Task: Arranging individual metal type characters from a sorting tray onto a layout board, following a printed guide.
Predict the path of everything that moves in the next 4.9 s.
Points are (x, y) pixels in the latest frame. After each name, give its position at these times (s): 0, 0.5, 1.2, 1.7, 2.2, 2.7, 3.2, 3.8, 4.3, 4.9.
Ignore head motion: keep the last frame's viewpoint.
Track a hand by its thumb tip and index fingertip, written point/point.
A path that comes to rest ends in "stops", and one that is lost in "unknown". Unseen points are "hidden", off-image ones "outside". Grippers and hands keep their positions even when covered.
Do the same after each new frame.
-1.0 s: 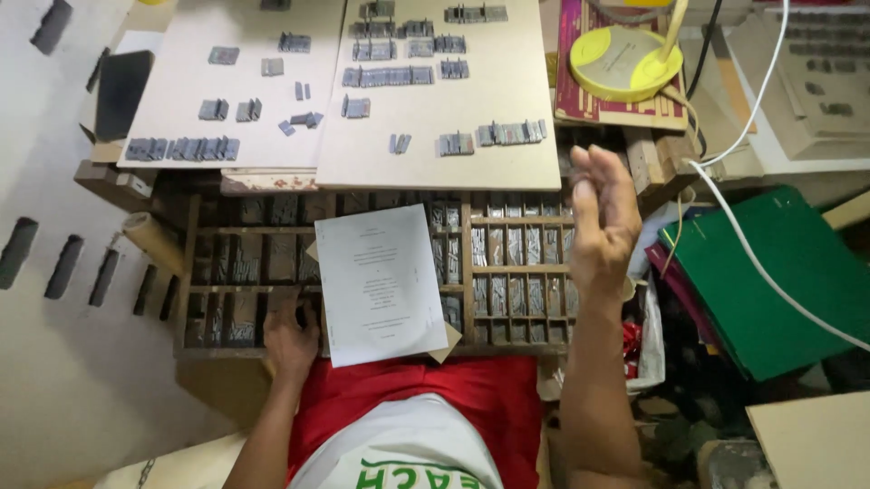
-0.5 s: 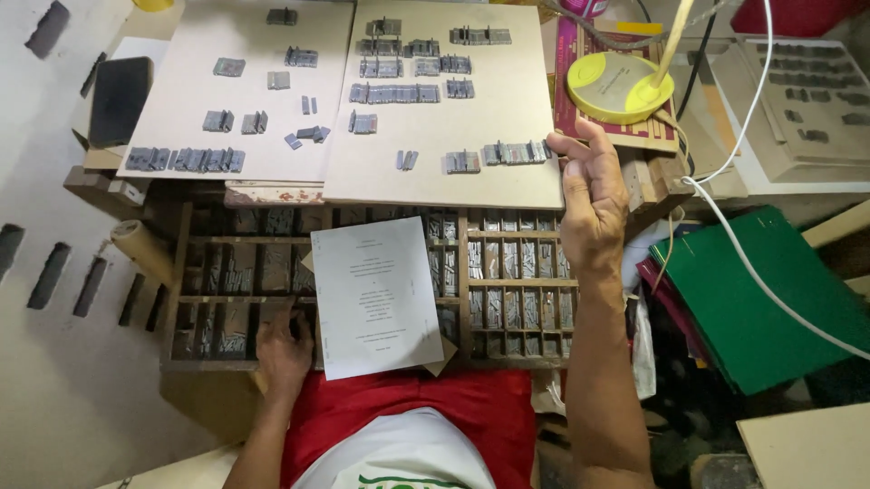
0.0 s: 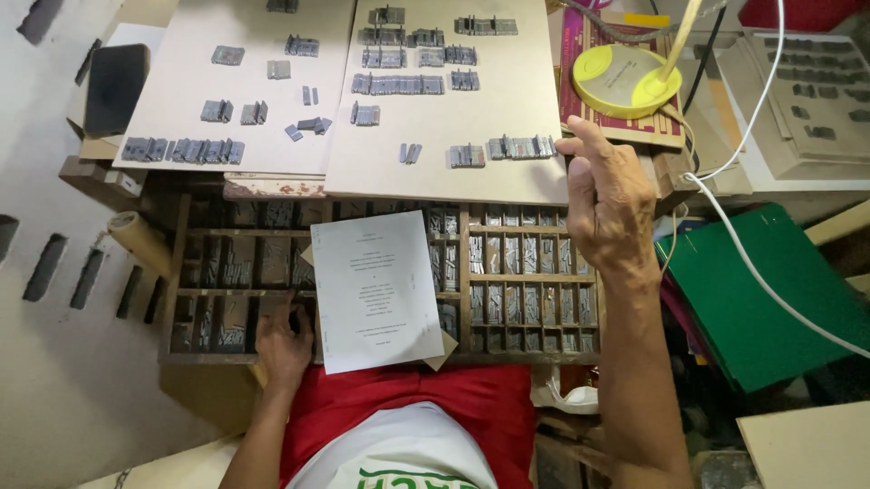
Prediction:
small grey metal type piece: (552, 145) (552, 145) (552, 145) (552, 145) (547, 152) (541, 187) (538, 184) (531, 175) (529, 159) (492, 150)
right hand: (585, 158)/(572, 120) (577, 152)/(567, 111) (587, 144)/(599, 105) (553, 161)/(565, 92) (547, 171)/(554, 106) (541, 205)/(551, 140) (537, 190)/(552, 163) (538, 186)/(547, 165) (537, 173)/(546, 167) (505, 162)/(520, 164)

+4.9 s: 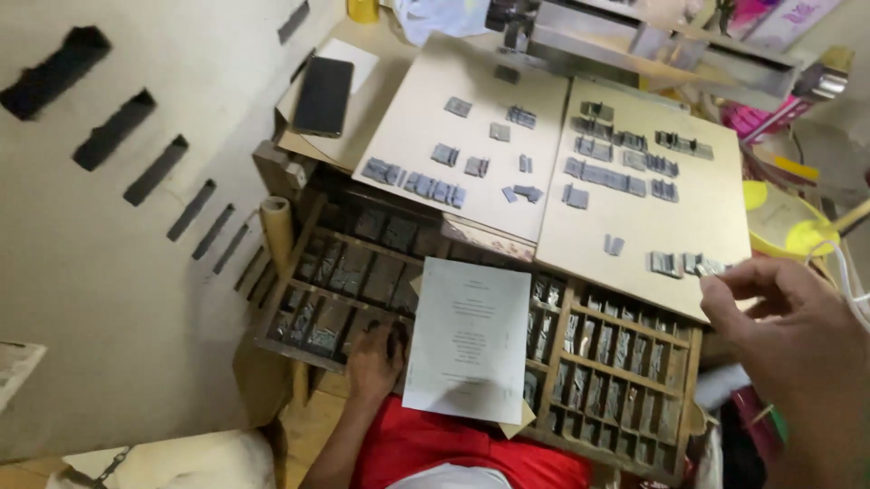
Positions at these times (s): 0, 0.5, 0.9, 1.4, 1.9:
small grey metal type piece: (707, 270) (524, 140) (515, 131) (512, 132) (502, 137)
right hand: (709, 282)/(720, 288) (532, 148)/(532, 150) (515, 151)/(508, 156) (516, 149)/(507, 156) (519, 211)/(536, 231)

